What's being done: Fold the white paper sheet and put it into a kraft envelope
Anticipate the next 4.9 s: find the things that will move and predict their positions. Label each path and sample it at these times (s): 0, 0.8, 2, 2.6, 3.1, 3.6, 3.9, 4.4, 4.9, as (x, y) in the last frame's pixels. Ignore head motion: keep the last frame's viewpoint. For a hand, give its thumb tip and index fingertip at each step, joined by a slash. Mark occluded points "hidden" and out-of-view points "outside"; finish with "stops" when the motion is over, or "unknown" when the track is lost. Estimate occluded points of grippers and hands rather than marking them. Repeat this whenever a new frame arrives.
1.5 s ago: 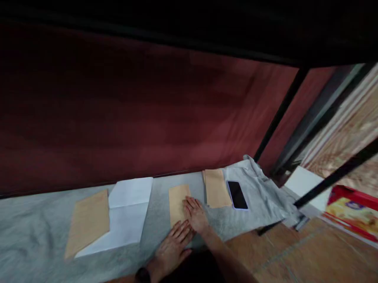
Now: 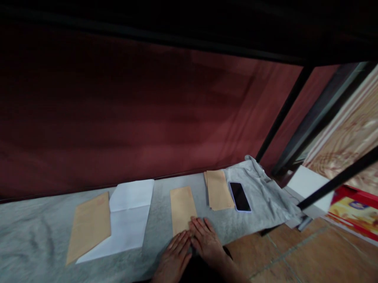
left hand: (189, 255)/(194, 238) (192, 206)/(192, 194) (182, 255)/(184, 237) (187, 239)/(185, 221) (185, 241)/(190, 225) (174, 236)/(176, 224) (182, 234)/(181, 232) (182, 236)/(181, 233) (178, 235)/(180, 228)
right hand: (194, 238)/(189, 224) (204, 244)/(194, 232) (199, 248)/(197, 232) (198, 248)/(197, 232) (202, 244)/(196, 232) (201, 231)/(192, 220) (200, 237)/(190, 224) (202, 228)/(197, 218) (188, 244)/(188, 227)

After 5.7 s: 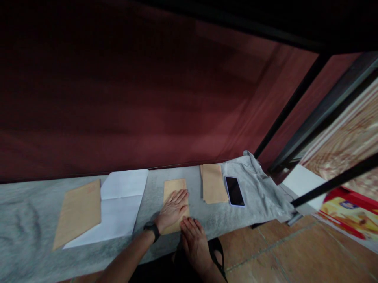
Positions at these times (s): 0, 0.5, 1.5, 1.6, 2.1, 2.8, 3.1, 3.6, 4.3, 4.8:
kraft envelope: (176, 205) (176, 205) (179, 190) (185, 191) (183, 204) (183, 206) (183, 206) (183, 206) (183, 206) (187, 196)
left hand: (186, 207)/(190, 195) (174, 239)/(182, 222) (176, 202)/(179, 204) (173, 205)/(177, 206) (178, 226)/(177, 228) (184, 233)/(182, 242) (193, 209)/(195, 199) (195, 203)/(198, 193) unknown
right hand: (184, 236)/(180, 224) (191, 241)/(185, 226) (191, 221)/(190, 206) (189, 227)/(186, 210) (188, 237)/(185, 222) (181, 249)/(182, 227) (184, 245)/(181, 228) (185, 245)/(180, 228) (178, 246)/(180, 226) (198, 224)/(194, 213)

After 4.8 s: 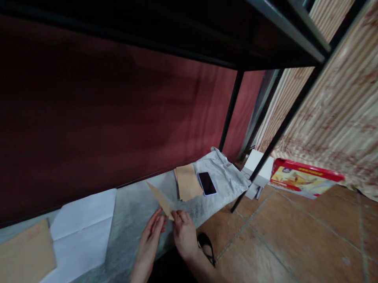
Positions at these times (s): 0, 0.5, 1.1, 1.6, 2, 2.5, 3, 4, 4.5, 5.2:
kraft envelope: (162, 201) (191, 184) stops
white paper sheet: (77, 234) (77, 234) (77, 234) (77, 236) (71, 242) (95, 238) (123, 234) (139, 233) (144, 213) (147, 216)
right hand: (175, 222)/(170, 214) (191, 196)/(193, 201) (190, 194)/(188, 201) (184, 211)/(183, 211) (184, 213)/(184, 211) (178, 218)/(178, 211) (160, 233)/(147, 228) (172, 233)/(160, 229) (167, 215)/(165, 216) (165, 214)/(163, 203)

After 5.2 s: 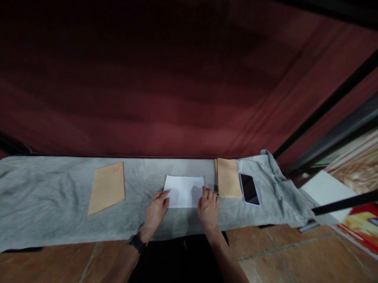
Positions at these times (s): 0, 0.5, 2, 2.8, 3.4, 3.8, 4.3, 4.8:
left hand: (166, 199)/(169, 192) (174, 197)/(176, 187) (185, 193)/(179, 181) (188, 190)/(188, 179) (190, 220)/(191, 203) (191, 211)/(190, 197) (185, 193)/(181, 181) (186, 202)/(180, 187)
right hand: (201, 198)/(201, 188) (186, 194)/(187, 183) (194, 188)/(196, 178) (196, 189)/(197, 179) stops

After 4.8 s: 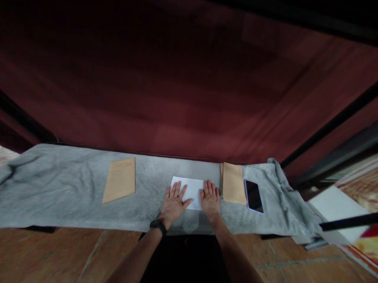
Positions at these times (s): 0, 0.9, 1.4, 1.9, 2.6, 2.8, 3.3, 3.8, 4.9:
white paper sheet: (186, 193) (186, 193) (186, 193) (186, 193) (189, 194) (188, 193) (187, 173) (189, 202) (190, 201)
left hand: (191, 201)/(186, 186) (190, 201)/(186, 189) (188, 206)/(189, 195) (185, 205)/(185, 193) (174, 193)/(172, 188) (175, 194)/(172, 192) (179, 193)/(184, 190) (177, 227)/(186, 217) (169, 210)/(183, 200)
right hand: (203, 191)/(205, 182) (194, 211)/(196, 199) (202, 217)/(207, 203) (193, 212)/(195, 199) (196, 205)/(199, 194) (196, 205)/(199, 195) (207, 201)/(210, 192) (198, 202)/(193, 196) (205, 190)/(200, 185)

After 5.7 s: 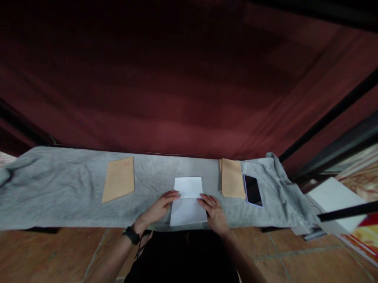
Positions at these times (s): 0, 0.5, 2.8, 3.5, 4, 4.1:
left hand: (169, 204)/(181, 198) (197, 199)/(200, 190) (166, 194)/(168, 194) (191, 197)/(190, 186) (183, 195)/(178, 182) (183, 195)/(178, 182)
right hand: (210, 212)/(197, 200) (209, 218)/(197, 206) (198, 204)/(199, 192) (190, 205)/(189, 193) (207, 202)/(212, 191) (203, 200)/(209, 189)

